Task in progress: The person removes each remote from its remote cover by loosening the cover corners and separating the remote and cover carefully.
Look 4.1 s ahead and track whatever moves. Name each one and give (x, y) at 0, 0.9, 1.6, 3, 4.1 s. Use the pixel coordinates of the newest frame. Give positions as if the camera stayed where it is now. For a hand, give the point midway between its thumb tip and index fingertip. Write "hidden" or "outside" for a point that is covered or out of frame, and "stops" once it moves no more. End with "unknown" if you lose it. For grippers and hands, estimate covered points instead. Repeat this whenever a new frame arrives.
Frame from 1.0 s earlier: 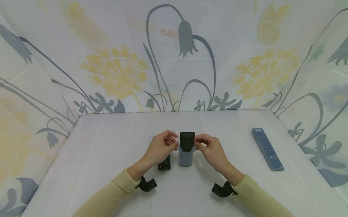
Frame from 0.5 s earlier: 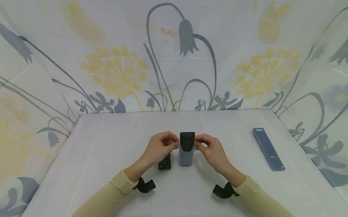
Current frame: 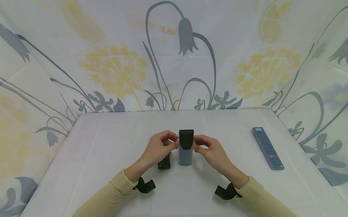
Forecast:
left hand: (180, 141) (179, 143) (180, 146) (181, 151) (181, 154)
right hand: (193, 142) (194, 143) (194, 145) (194, 152) (193, 155)

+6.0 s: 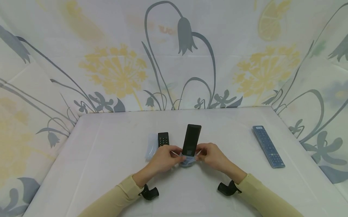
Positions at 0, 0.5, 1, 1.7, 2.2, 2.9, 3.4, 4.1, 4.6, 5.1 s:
translucent pale blue remote cover: (188, 161) (187, 161) (186, 159) (186, 157) (186, 156) (181, 147) (179, 144) (176, 140) (172, 138) (169, 138)
left hand: (186, 155) (186, 154) (185, 152) (185, 151) (185, 151) (183, 149) (183, 149) (177, 142) (171, 136) (168, 131)
right hand: (195, 155) (195, 154) (195, 152) (197, 142) (202, 132) (204, 130) (205, 129) (204, 135) (203, 140) (204, 140)

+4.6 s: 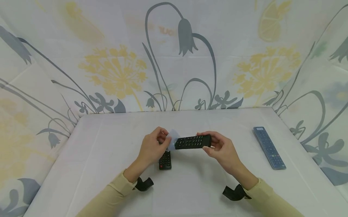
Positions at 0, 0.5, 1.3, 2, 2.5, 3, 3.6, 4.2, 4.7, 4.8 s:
left hand: (171, 137) (168, 132) (173, 136) (169, 138) (168, 139) (167, 139) (165, 138) (164, 139) stops
right hand: (203, 141) (205, 141) (203, 142) (201, 143) (204, 143) (207, 144) (209, 145) stops

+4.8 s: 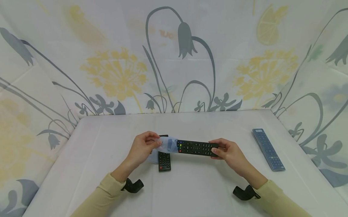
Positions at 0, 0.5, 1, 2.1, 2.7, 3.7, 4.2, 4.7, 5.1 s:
long black remote control: (193, 148) (194, 145) (196, 146) (201, 148) (202, 147) (213, 144) (213, 145) (213, 147) (213, 151)
translucent pale blue remote cover: (167, 145) (166, 142) (166, 143) (168, 144) (168, 144) (162, 140) (165, 140) (170, 143) (173, 149)
left hand: (162, 140) (161, 138) (161, 138) (160, 137) (160, 137) (153, 133) (158, 133) (164, 135) (169, 140)
right hand: (211, 147) (213, 145) (215, 145) (218, 145) (219, 145) (230, 143) stops

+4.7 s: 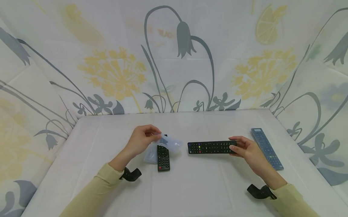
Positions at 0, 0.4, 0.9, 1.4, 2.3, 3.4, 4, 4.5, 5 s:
long black remote control: (212, 147) (212, 151) (211, 156) (207, 156) (202, 158) (195, 154) stops
translucent pale blue remote cover: (169, 143) (172, 149) (175, 152) (177, 152) stops
left hand: (163, 135) (168, 139) (173, 142) (177, 139) stops
right hand: (231, 143) (231, 142) (228, 140) (222, 138) (214, 138) (203, 136) (200, 136) stops

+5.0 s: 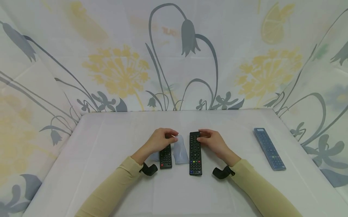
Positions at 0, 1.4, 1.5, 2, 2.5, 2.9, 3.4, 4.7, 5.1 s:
remote in blue cover with white label: (270, 149) (270, 149) (270, 149) (270, 149) (270, 149) (270, 149) (270, 149) (266, 149) (261, 146)
right hand: (199, 134) (200, 141) (201, 140) (214, 135) (236, 131) (254, 131) (263, 134) (261, 138) (255, 136)

